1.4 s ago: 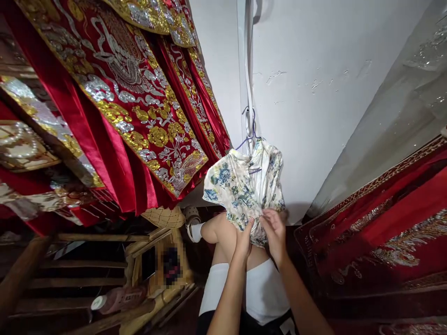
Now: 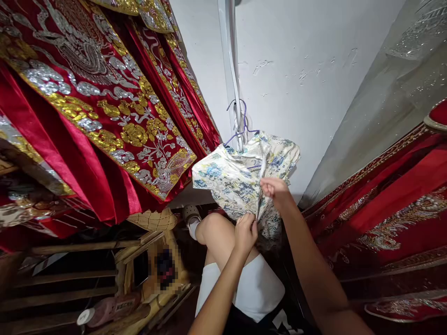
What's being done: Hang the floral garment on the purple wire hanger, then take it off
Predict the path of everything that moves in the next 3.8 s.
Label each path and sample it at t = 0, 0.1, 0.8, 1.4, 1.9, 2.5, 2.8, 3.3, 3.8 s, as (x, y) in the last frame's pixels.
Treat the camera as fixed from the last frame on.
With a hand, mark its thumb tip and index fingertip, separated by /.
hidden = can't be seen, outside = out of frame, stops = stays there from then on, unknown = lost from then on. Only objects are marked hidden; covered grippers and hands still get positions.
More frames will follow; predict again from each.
white and blue floral garment: (246, 181) (244, 181) (245, 177) (259, 189) (268, 226) (249, 202) (247, 195) (250, 193) (246, 194)
purple wire hanger: (242, 141) (242, 141) (242, 141) (242, 141) (242, 141) (242, 141) (242, 141) (255, 146) (257, 146)
left hand: (253, 222)/(257, 226) (252, 223)/(257, 226) (236, 148)/(239, 150) (226, 186)/(226, 190) (263, 199)/(273, 189) (218, 205)/(217, 206) (203, 193)/(201, 197) (213, 165)/(212, 161) (199, 173)/(202, 169)
right hand: (259, 178)/(262, 185) (259, 165)/(262, 172) (249, 163)/(252, 170) (254, 220)/(261, 226) (263, 192)/(261, 208) (259, 167)/(250, 159) (271, 162)/(271, 166) (270, 166)/(270, 170) (271, 167)/(270, 171)

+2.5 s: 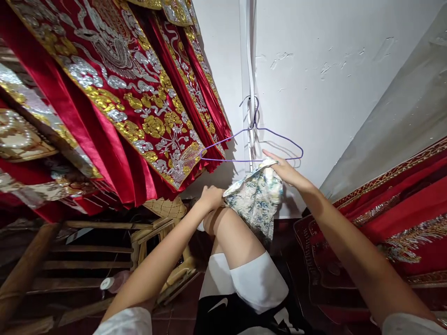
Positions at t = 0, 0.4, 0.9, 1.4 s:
purple wire hanger: (253, 145) (253, 145) (268, 143) (269, 143)
left hand: (226, 199)/(225, 199) (212, 186)/(210, 189) (223, 159)/(223, 156) (210, 167)/(212, 163)
right hand: (269, 165)/(261, 156) (282, 160)/(282, 164) (281, 164)/(280, 168) (282, 165)/(280, 169)

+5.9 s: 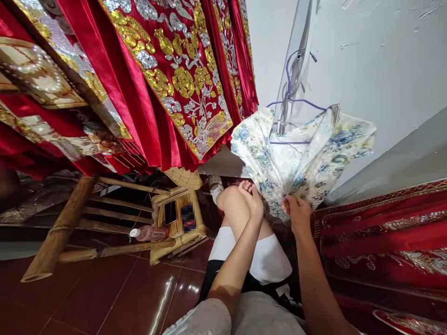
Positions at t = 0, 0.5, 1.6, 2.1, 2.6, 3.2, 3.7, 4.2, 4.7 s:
white and blue floral garment: (295, 163) (274, 161) (285, 156) (282, 164) (291, 195) (279, 184) (271, 173) (276, 171) (277, 172)
left hand: (260, 184)/(257, 180) (275, 199)/(277, 202) (270, 117)/(270, 122) (234, 167)/(239, 166) (306, 198)/(303, 204) (259, 180)/(241, 185) (230, 166)/(230, 165) (231, 140)/(233, 148) (247, 121)/(250, 121)

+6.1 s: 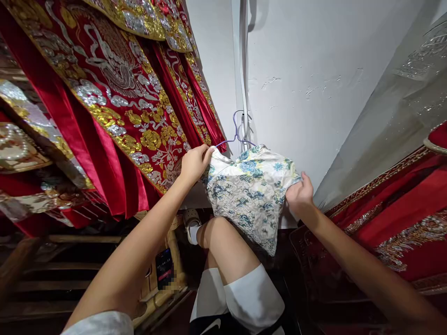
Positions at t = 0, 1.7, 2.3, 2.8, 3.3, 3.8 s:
white and blue floral garment: (251, 193) (247, 186) (239, 191) (240, 190) (253, 186) (242, 189)
purple wire hanger: (241, 151) (255, 144) (243, 158) stops
left hand: (212, 149)/(210, 156) (228, 186)/(234, 182) (247, 223)/(240, 207) (238, 220)/(219, 211) (258, 228)/(259, 232) (250, 227)/(251, 231)
right hand: (283, 165)/(268, 168) (278, 165)/(286, 139) (252, 224)/(254, 222) (264, 223)/(265, 233) (255, 228)/(255, 237) (257, 151)/(256, 157)

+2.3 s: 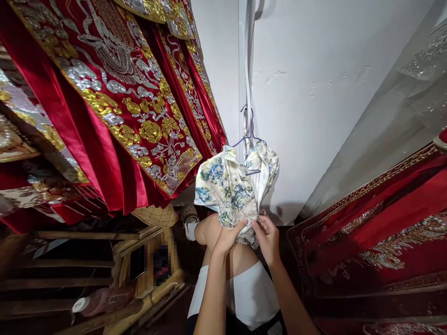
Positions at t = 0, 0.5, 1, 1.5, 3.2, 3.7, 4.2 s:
white and blue floral garment: (239, 188) (241, 187) (254, 182) (243, 185) (276, 225) (271, 232) (238, 202)
left hand: (247, 220)/(239, 204) (238, 217)/(219, 208) (258, 226)/(259, 229) (250, 224)/(250, 228) (272, 223)/(273, 228) (255, 211)/(252, 222) (202, 207)/(202, 207)
right hand: (252, 221)/(253, 220) (264, 220)/(265, 231) (255, 225)/(255, 234) (261, 147)/(259, 153) unknown

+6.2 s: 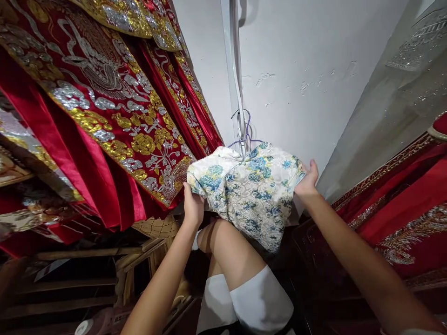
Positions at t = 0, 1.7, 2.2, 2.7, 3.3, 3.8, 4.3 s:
white and blue floral garment: (249, 189) (240, 191) (239, 196) (241, 192) (251, 187) (257, 196) (256, 194)
purple wire hanger: (246, 149) (268, 138) (250, 160) (241, 159) stops
right hand: (293, 154)/(278, 161) (265, 234)/(256, 238) (259, 221)/(257, 227) (252, 222)/(254, 229) (248, 227)/(250, 237) (248, 175)/(250, 184) (248, 167)/(251, 178)

